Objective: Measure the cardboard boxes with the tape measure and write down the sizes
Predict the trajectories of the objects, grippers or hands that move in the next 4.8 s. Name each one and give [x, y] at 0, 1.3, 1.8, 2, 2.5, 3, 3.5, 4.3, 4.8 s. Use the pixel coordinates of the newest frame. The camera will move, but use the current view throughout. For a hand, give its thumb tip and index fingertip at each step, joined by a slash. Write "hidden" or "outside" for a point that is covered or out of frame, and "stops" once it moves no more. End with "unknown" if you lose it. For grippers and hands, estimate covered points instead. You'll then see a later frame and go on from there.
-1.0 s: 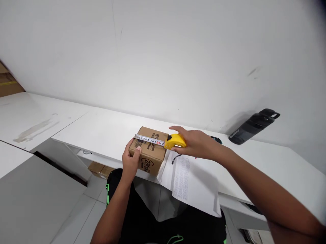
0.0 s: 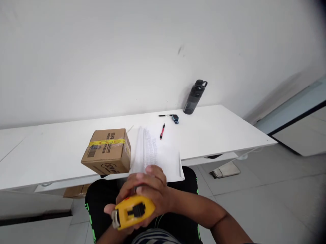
small cardboard box with yellow tape: [107, 152] [107, 152] [107, 152] [107, 152] [107, 152] [107, 152] [107, 152] [107, 152] [118, 151]
yellow tape measure: [133, 212] [163, 151] [163, 150] [163, 150] [163, 151] [163, 151] [163, 151] [126, 160] [82, 142]
red pen: [162, 131] [165, 136] [163, 136] [164, 136] [164, 135] [164, 134] [165, 134] [155, 144] [155, 144]
right hand: [134, 212]/[134, 197] [153, 131]/[153, 137] [151, 134]/[159, 138] [152, 133]/[159, 138] [153, 133]/[159, 138] [153, 132]/[158, 138] [154, 132]/[158, 138] [148, 152]/[140, 138] [84, 148]/[76, 138]

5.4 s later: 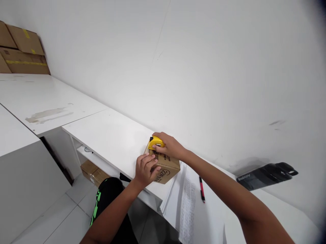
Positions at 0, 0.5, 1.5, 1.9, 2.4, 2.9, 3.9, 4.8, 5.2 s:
small cardboard box with yellow tape: [166, 167] [162, 159] [163, 158] [165, 167] [164, 163] [165, 164] [156, 163] [161, 166] [161, 164]
yellow tape measure: [156, 143] [183, 151] [171, 136] [167, 141] [194, 167] [197, 172] [160, 150] [181, 161] [194, 167]
left hand: [158, 166]/[157, 161] [158, 165]/[157, 160] [165, 176]/[164, 166] [158, 155]/[156, 146] [159, 155]/[157, 147] [160, 155]/[157, 146] [145, 166]/[136, 153] [145, 161]/[145, 150] [145, 161]/[146, 151]
right hand: [154, 146]/[151, 137] [182, 155]/[177, 146] [168, 136]/[170, 131] [164, 141]/[164, 135] [190, 170]/[189, 160] [194, 176]/[192, 165] [160, 149]/[161, 138] [179, 165]/[174, 155] [193, 172]/[187, 163]

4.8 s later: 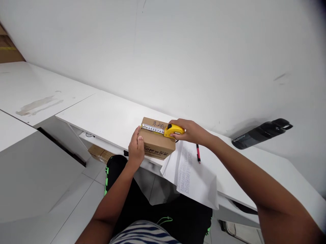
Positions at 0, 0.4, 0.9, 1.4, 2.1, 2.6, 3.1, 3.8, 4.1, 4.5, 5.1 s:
small cardboard box with yellow tape: [157, 139] [157, 138] [155, 136] [155, 132] stops
yellow tape measure: [174, 131] [186, 134] [197, 131] [195, 173] [208, 160] stops
red pen: [198, 153] [198, 153] [198, 153] [198, 153] [206, 136] [207, 143] [206, 144] [208, 143] [210, 143] [210, 142] [213, 143]
left hand: [139, 136]/[139, 127] [139, 136]/[140, 127] [138, 133]/[138, 125] [203, 177]/[196, 157] [218, 165]/[213, 160] [218, 167]/[217, 162] [219, 167]/[218, 162] [216, 165]/[216, 161] [216, 166]/[216, 162] [217, 163]/[216, 159] [217, 170]/[215, 162]
right hand: [171, 135]/[167, 127] [185, 139]/[180, 132] [195, 135]/[196, 126] [209, 165]/[201, 153] [205, 137]/[200, 136] [197, 136]/[195, 143] [196, 138]/[196, 144] [198, 138]/[199, 144] [199, 138]/[199, 144] [199, 138]/[200, 144] [203, 136]/[200, 141]

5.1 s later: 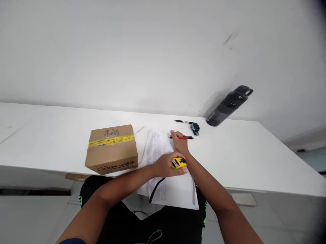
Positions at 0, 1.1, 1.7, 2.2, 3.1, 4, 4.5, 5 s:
small cardboard box with yellow tape: [112, 149] [119, 160] [123, 165] [124, 158] [123, 156] [117, 168] [116, 165] [116, 168]
yellow tape measure: [178, 163] [83, 144] [102, 142] [151, 149] [156, 146] [94, 140] [136, 153] [109, 139]
red pen: [182, 138] hidden hidden hidden hidden [162, 156] stops
left hand: [189, 172]/[187, 161] [95, 156]/[93, 148] [96, 156]/[98, 143] [98, 151]/[103, 140] [96, 151]/[99, 139] [93, 159]/[93, 153] [93, 157]/[95, 156] [93, 156]/[90, 152]
right hand: [172, 132]/[171, 138] [80, 155]/[85, 138] [95, 153]/[103, 137] [142, 159]/[151, 143] [147, 153]/[158, 139] [87, 149]/[99, 135] [127, 162]/[138, 147] [101, 148]/[114, 133]

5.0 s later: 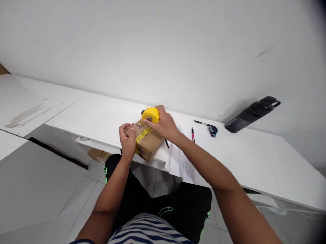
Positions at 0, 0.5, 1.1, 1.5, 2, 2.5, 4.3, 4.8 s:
small cardboard box with yellow tape: [147, 141] [151, 146] [154, 148] [153, 149] [155, 140] [157, 138] [156, 150] [157, 151]
yellow tape measure: [150, 115] [145, 118] [149, 119] [148, 123] [176, 143] [186, 149] [150, 123] [150, 127]
left hand: [132, 129]/[130, 125] [137, 132]/[130, 124] [139, 132]/[134, 127] [139, 133]/[133, 129] [139, 132]/[134, 128] [140, 131]/[136, 127] [146, 133]/[145, 124] [146, 138]/[139, 126]
right hand: [145, 120]/[153, 113] [140, 123]/[147, 116] [143, 122]/[151, 116] [142, 126]/[149, 120] [166, 147]/[177, 138] [176, 152]/[190, 144] [144, 131]/[147, 117] [144, 134]/[149, 122]

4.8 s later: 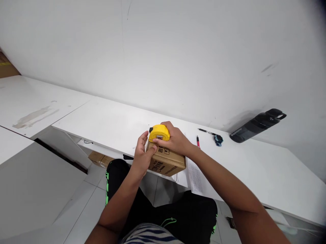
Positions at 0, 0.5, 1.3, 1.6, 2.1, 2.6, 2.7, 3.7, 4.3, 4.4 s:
small cardboard box with yellow tape: [166, 159] [168, 163] [167, 153] [165, 148] [162, 147] [163, 128] [163, 126] [161, 123] stops
yellow tape measure: [159, 134] [168, 136] [207, 161] [190, 141] [184, 134] [199, 160] [194, 160] [205, 150] [199, 152] [198, 153]
red pen: [198, 142] [198, 142] [198, 142] [198, 142] [198, 142] [198, 142] [198, 142] [200, 133] [206, 138] [207, 138]
left hand: [155, 145]/[148, 132] [156, 144]/[158, 135] [157, 142]/[159, 135] [153, 143]/[143, 131] [152, 143]/[151, 136] [155, 125]/[160, 125] [157, 122]/[161, 121] [206, 151]/[201, 145] [198, 151]/[198, 147] [198, 153]/[198, 148]
right hand: [154, 140]/[158, 129] [163, 143]/[168, 132] [199, 166]/[208, 155] [184, 145]/[191, 137] [179, 138]/[189, 129] [197, 158]/[199, 161] [193, 158]/[195, 160] [196, 135]/[200, 128] [198, 130]/[193, 135] [200, 129]/[193, 133]

